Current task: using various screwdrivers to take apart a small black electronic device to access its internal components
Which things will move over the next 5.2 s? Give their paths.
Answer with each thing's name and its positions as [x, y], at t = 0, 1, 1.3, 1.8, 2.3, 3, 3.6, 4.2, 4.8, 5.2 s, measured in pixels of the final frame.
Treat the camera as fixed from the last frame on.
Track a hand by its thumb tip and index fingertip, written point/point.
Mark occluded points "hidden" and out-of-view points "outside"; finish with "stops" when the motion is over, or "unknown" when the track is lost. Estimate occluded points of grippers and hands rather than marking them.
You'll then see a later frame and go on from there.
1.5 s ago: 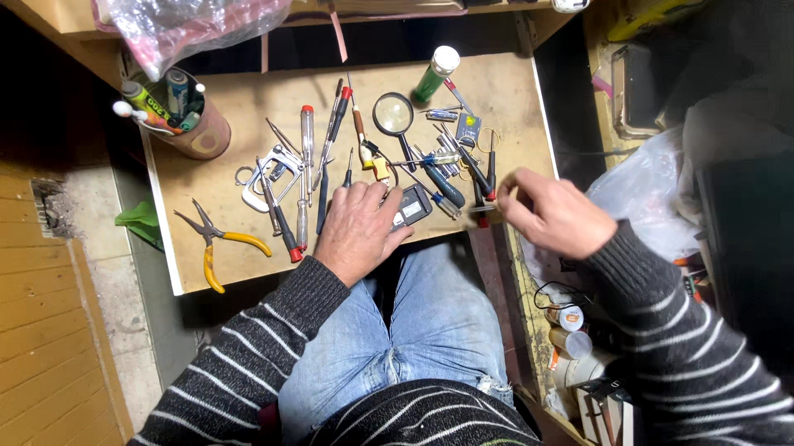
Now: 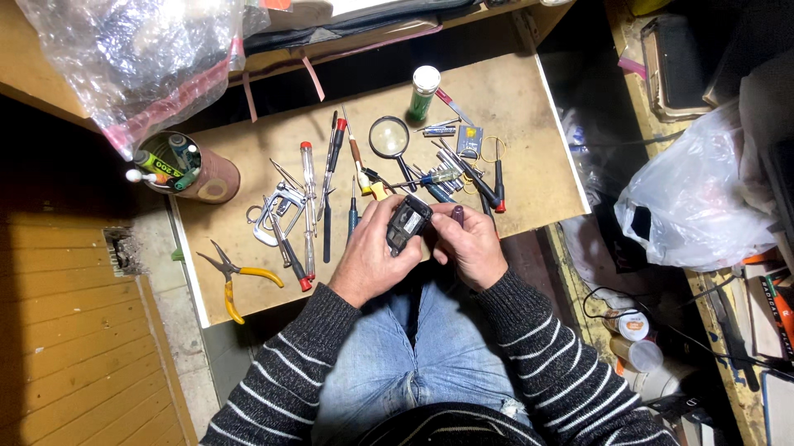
small black mobile phone: [407, 223] [407, 221] [407, 221] [407, 221] [407, 222] [407, 219] [408, 220] [397, 232] [380, 220] [401, 233]
left hand: [421, 241]/[410, 197] [425, 232]/[405, 193] [424, 232]/[406, 192] [424, 233]/[406, 193] [424, 234]/[405, 196] [423, 237]/[399, 191] [420, 237]/[398, 193] [407, 251]/[408, 220] [387, 233]/[384, 207] [404, 246]/[404, 224]

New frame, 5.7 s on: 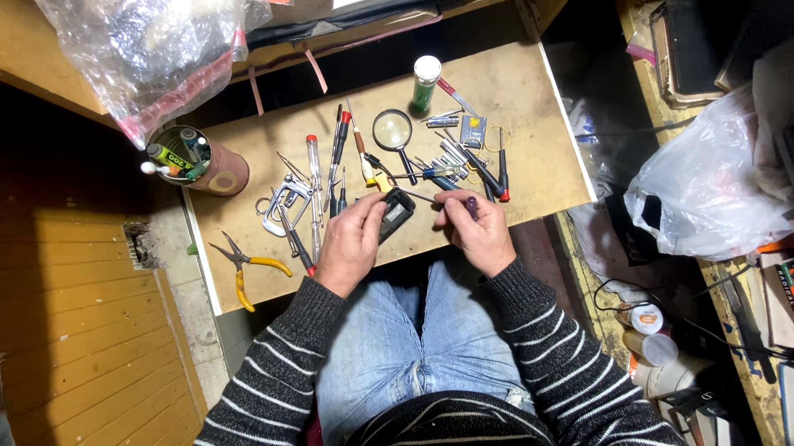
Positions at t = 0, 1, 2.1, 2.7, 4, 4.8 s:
small black mobile phone: [391, 213] [398, 220] [401, 219] [402, 226] [396, 223] [397, 222]
purple-handled precision screwdriver: [470, 209] [444, 192] [415, 192] [407, 191] hidden hidden
left hand: [382, 207]/[388, 193] [410, 237]/[395, 200] [410, 237]/[395, 198] [403, 199]/[409, 202] [403, 240]/[386, 209] [408, 241]/[382, 214]
right hand: [449, 202]/[437, 197] [441, 191]/[439, 182] [409, 186]/[415, 183] [400, 198]/[402, 188] [407, 180]/[436, 181] [414, 196]/[436, 201]

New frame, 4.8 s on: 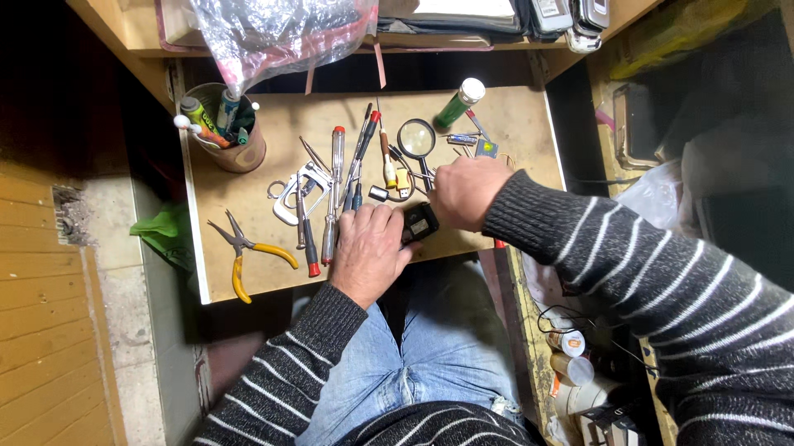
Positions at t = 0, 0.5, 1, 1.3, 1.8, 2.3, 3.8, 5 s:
right hand: [437, 202]/[453, 210] [446, 214]/[461, 212] [443, 185]/[460, 188] [438, 193]/[457, 199] [437, 198]/[458, 199] [436, 196]/[455, 197] [439, 196]/[458, 202] [436, 210]/[455, 209]

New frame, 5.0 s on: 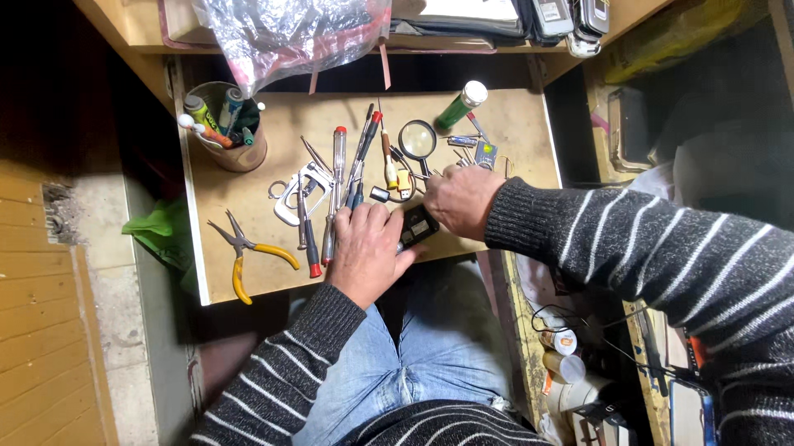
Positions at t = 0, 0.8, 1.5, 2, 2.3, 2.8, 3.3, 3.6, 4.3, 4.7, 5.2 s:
purple-handled precision screwdriver: hidden hidden hidden [454, 190] [494, 220] [485, 221] [480, 223] [474, 226] stops
left hand: [413, 244]/[399, 209] [419, 204]/[416, 221] [427, 208]/[416, 209] [411, 211]/[418, 194] [410, 250]/[398, 215] [415, 243]/[401, 208] [416, 242]/[400, 208] [415, 243]/[398, 209] [416, 243]/[399, 208] [411, 259]/[389, 197] [394, 262]/[373, 225]
right hand: [435, 210]/[454, 209] [427, 201]/[456, 207] [433, 207]/[442, 197] [455, 195]/[477, 202] [499, 225]/[493, 218] [488, 225]/[483, 212] [483, 225]/[480, 219] [476, 229]/[475, 221] stops

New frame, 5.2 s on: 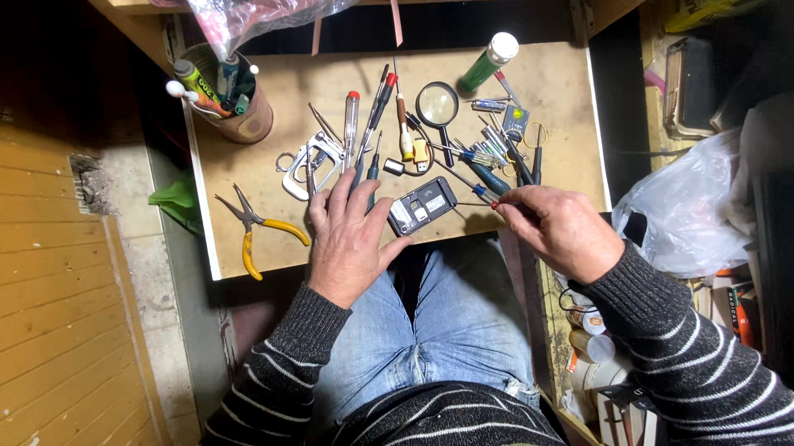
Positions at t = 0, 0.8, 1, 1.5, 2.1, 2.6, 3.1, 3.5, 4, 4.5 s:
purple-handled precision screwdriver: [496, 204] [498, 206] [495, 205] [492, 205] [492, 205] [494, 203] [492, 205] [492, 203] [474, 206] [482, 193]
right hand: [498, 207]/[499, 200] [498, 210]/[499, 201] [498, 209]/[498, 202] [496, 209]/[494, 201] [495, 209]/[495, 200] [497, 204]/[497, 200] [495, 208]/[494, 201] [497, 206]/[496, 199] [482, 211]/[481, 209] [461, 220]/[470, 173]

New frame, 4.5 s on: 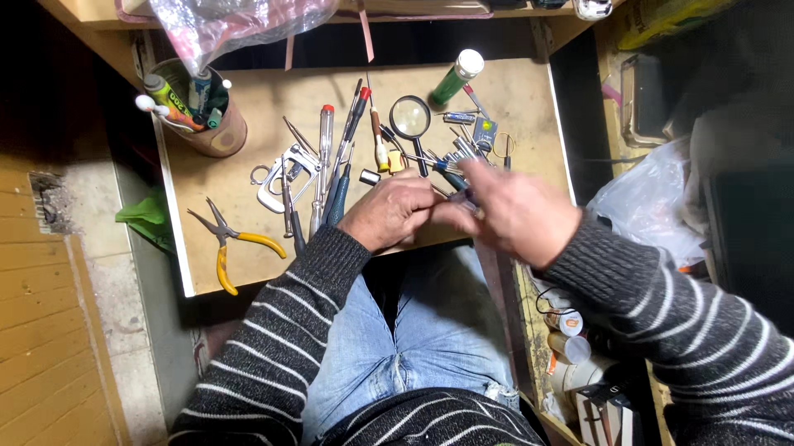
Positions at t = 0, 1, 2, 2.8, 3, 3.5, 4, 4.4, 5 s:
left hand: [435, 211]/[437, 221] [437, 207]/[437, 218] [441, 211]/[435, 214] [455, 215]/[454, 214] [450, 216]/[446, 213] [456, 209]/[434, 209] [447, 213]/[436, 217] [445, 214]/[446, 211] [447, 216]/[442, 217]
right hand: [437, 224]/[444, 179] [452, 197]/[491, 218] [452, 207]/[474, 215] [470, 204]/[462, 195] [444, 206]/[479, 215] [453, 209]/[471, 203] [442, 215]/[451, 202] [457, 203]/[453, 204] [447, 202]/[470, 209]

